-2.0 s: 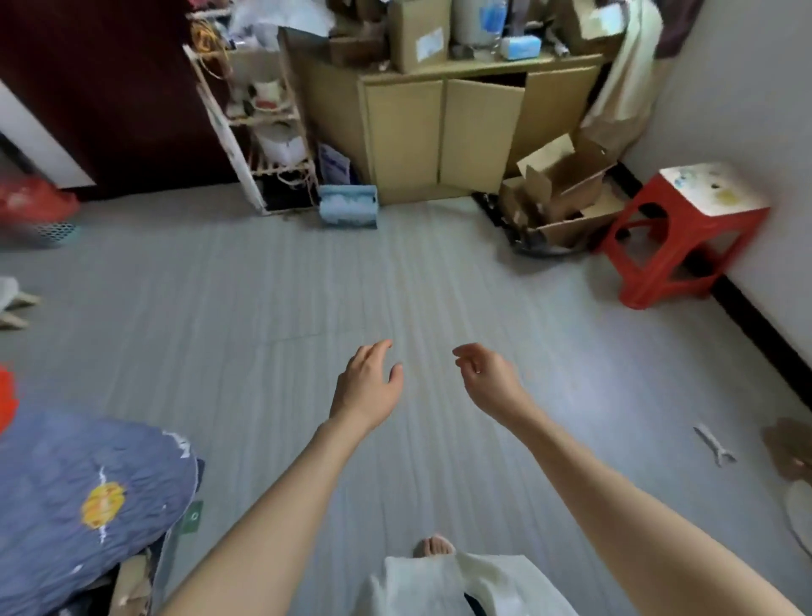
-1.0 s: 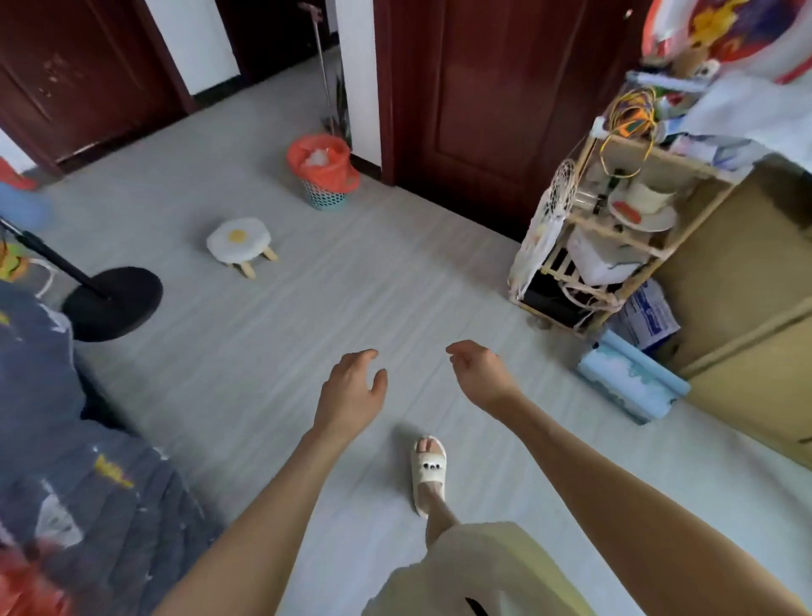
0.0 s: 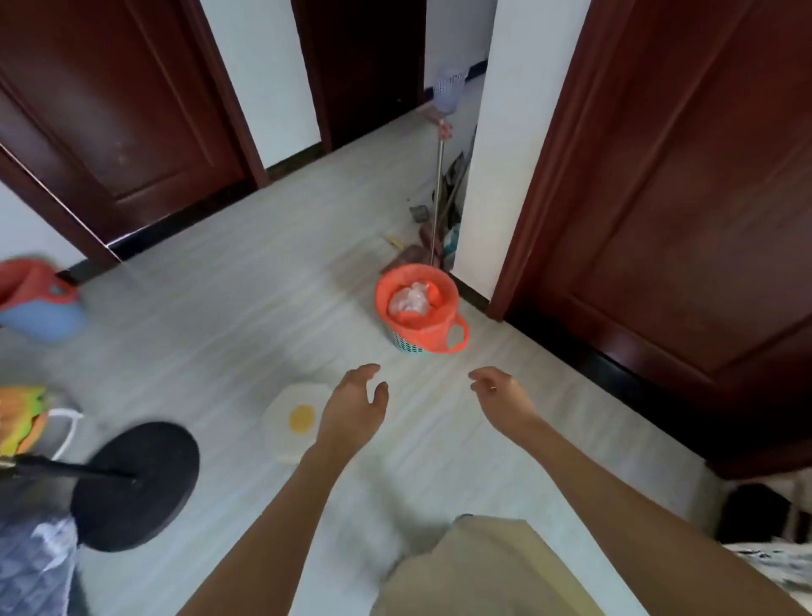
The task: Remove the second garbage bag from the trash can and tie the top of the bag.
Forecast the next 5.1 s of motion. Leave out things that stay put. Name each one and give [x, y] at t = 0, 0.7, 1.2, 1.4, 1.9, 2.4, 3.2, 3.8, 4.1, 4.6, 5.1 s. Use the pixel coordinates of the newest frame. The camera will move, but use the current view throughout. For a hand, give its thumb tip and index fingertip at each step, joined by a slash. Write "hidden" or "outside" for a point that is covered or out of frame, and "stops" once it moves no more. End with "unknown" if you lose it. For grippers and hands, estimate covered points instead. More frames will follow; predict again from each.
left hand: [380, 386]/[376, 367] [384, 194]/[388, 194] [400, 238]/[407, 237] [409, 263]/[416, 257] [435, 271]/[438, 269] [434, 275]/[438, 270] [389, 295]/[391, 279] [406, 276]/[405, 266] [417, 275]/[413, 279] [410, 264]/[414, 268] [394, 275]/[400, 270]
right hand: [482, 385]/[466, 378] [451, 213]/[445, 216] [441, 275]/[443, 275] [446, 293]/[451, 295] [453, 286]/[456, 286] [445, 291]/[448, 290] [425, 327]/[446, 329] [455, 314]/[465, 321] [445, 295]/[449, 296] [458, 302]/[464, 293] [414, 321]/[440, 314]

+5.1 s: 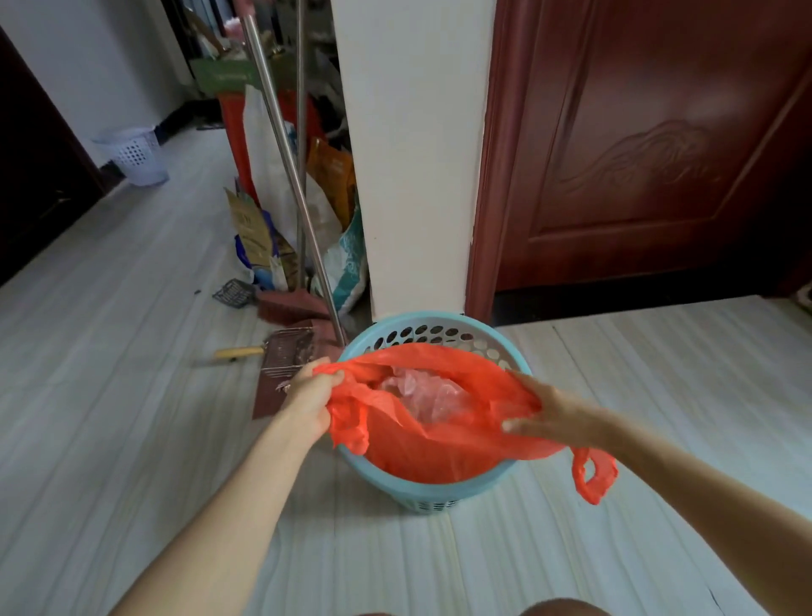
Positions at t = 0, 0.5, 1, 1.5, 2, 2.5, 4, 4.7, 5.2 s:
red plastic garbage bag: [438, 413] [453, 435] [451, 437] [450, 464] [441, 477] [431, 476] [447, 388] [463, 376] [471, 368]
light blue perforated trash can: [434, 413] [455, 430] [442, 436] [456, 449] [452, 471] [447, 471] [476, 400] [483, 387] [459, 404]
left hand: [342, 380]/[339, 363] [383, 456]/[359, 416] [394, 401]/[395, 378] [390, 406]/[421, 398] [385, 388]/[402, 383] [352, 336]/[358, 309] [368, 371]/[376, 381] [376, 364]/[388, 373] [368, 363]/[373, 373]
right hand: [498, 428]/[506, 369] [498, 382]/[497, 388] [489, 360]/[474, 363] [455, 421]/[456, 400] [443, 448]/[433, 375] [442, 423]/[436, 422] [480, 361]/[469, 376] [506, 355]/[491, 369] [511, 310]/[500, 323]

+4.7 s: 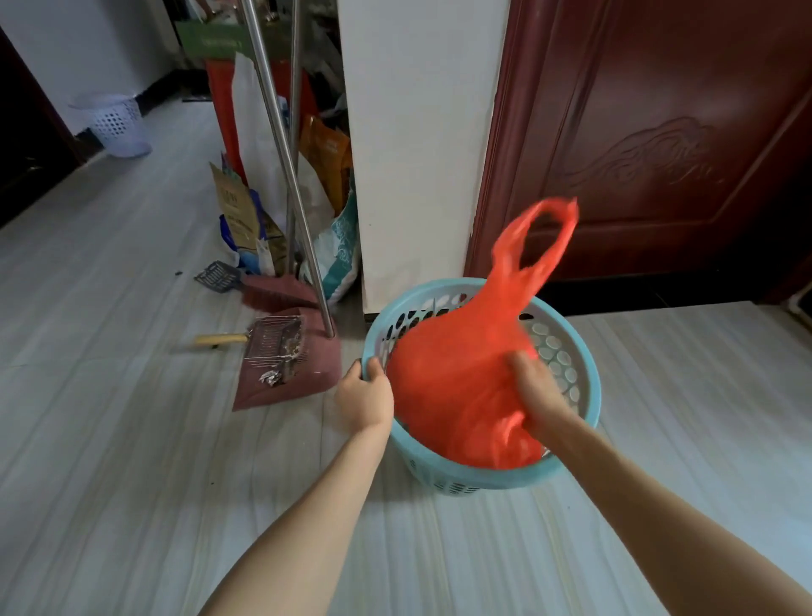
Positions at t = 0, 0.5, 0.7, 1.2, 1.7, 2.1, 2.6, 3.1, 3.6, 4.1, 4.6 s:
red plastic garbage bag: [464, 378] [473, 373] [486, 329] [523, 302] [679, 398] [796, 597] outside [739, 583] [682, 589] [693, 582] [700, 579]
light blue perforated trash can: [480, 387] [453, 405] [435, 398] [431, 348] stops
left hand: [368, 359]/[380, 370] [360, 358]/[364, 369] [350, 354]/[354, 363] [378, 331]/[375, 339] [680, 164]/[548, 159] [724, 298]/[758, 346] [749, 402]/[786, 411] [747, 428]/[736, 366] [651, 536]/[654, 473] [599, 429]/[605, 432] [661, 478]/[672, 461]
right hand: [507, 356]/[491, 370] [515, 308]/[503, 322] [554, 283]/[543, 294] [602, 247]/[590, 262] [756, 264]/[718, 288] outside/[806, 449] outside outside outside outside outside

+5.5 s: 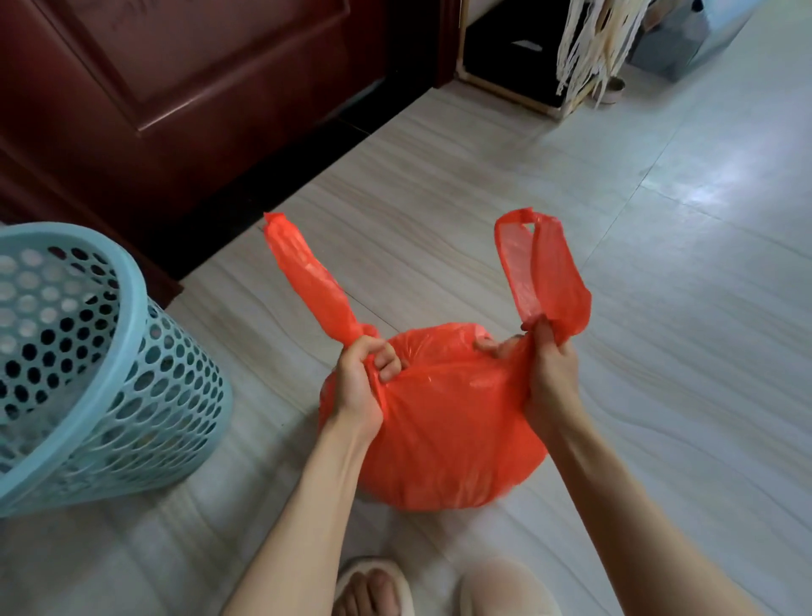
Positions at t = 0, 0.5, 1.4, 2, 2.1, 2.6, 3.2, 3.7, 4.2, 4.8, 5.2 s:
red plastic garbage bag: [444, 419] [448, 435] [457, 458] [457, 456] [454, 456] [450, 463] [453, 451] [441, 459] [441, 459] [449, 435] [460, 436]
left hand: [386, 335]/[380, 346] [392, 335]/[404, 344] [385, 353]/[395, 360] [396, 351]/[408, 356] [399, 352]/[412, 358] [434, 366]/[433, 365] [425, 382]/[430, 372] [411, 385]/[415, 363] [458, 394]/[466, 376] [400, 399]/[413, 396] [388, 412]/[391, 393]
right hand: [532, 323]/[524, 331] [504, 354]/[486, 343] [490, 343]/[490, 354] [482, 351]/[461, 360] [481, 348]/[466, 348] [453, 361]/[448, 368] [444, 361]/[439, 362] [433, 387]/[443, 407] [459, 355]/[455, 382] [504, 368]/[495, 351] [524, 374]/[514, 357]

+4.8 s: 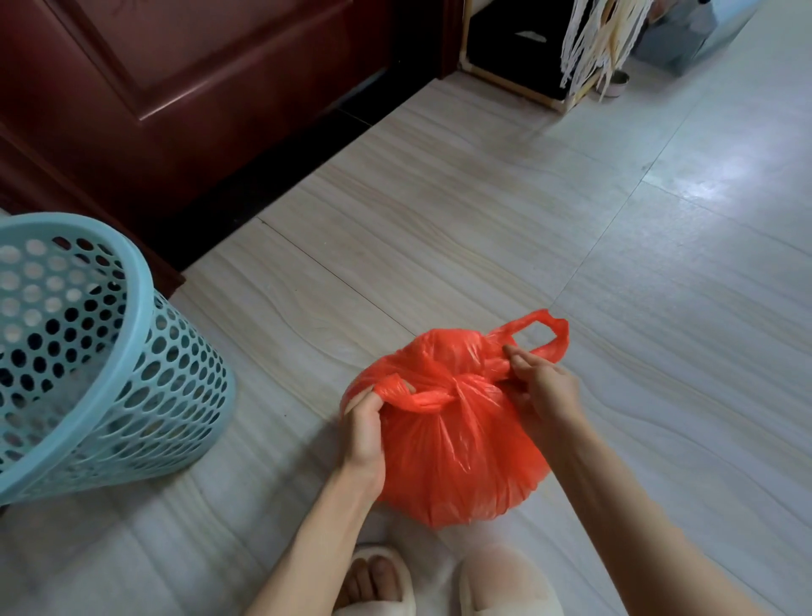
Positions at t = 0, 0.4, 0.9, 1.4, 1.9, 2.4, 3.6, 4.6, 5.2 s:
red plastic garbage bag: [450, 425] [461, 427] [462, 428] [464, 450] [465, 458] [471, 465] [483, 394] [465, 415] [458, 416]
left hand: [403, 390]/[415, 387] [390, 403]/[393, 385] [360, 359]/[375, 394] [318, 316]/[383, 323] [455, 383]/[460, 393] [527, 439]/[497, 386] [437, 366]/[449, 367] [493, 382]/[471, 346] [431, 391]/[427, 383]
right hand: [505, 361]/[495, 344] [524, 367]/[515, 350] [513, 377]/[521, 359] [532, 362]/[526, 359] [519, 381]/[525, 351] [560, 365]/[547, 362] [564, 391]/[561, 386] [539, 356]/[524, 367] [552, 386]/[558, 379]

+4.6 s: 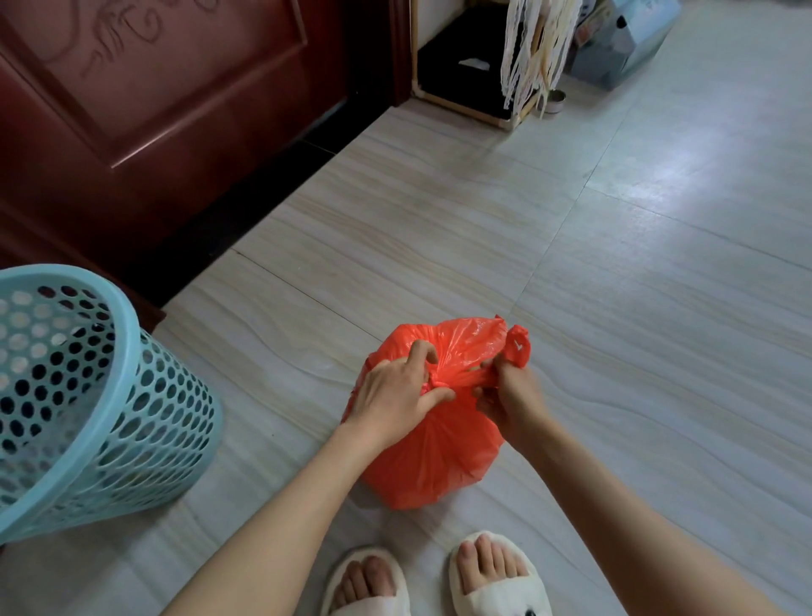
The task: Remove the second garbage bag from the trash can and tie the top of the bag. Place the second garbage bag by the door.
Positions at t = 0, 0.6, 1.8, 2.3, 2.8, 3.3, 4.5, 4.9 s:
left hand: [455, 381]/[434, 351] [403, 395]/[398, 388] unknown
right hand: [496, 354]/[482, 365] [512, 380]/[515, 373] unknown

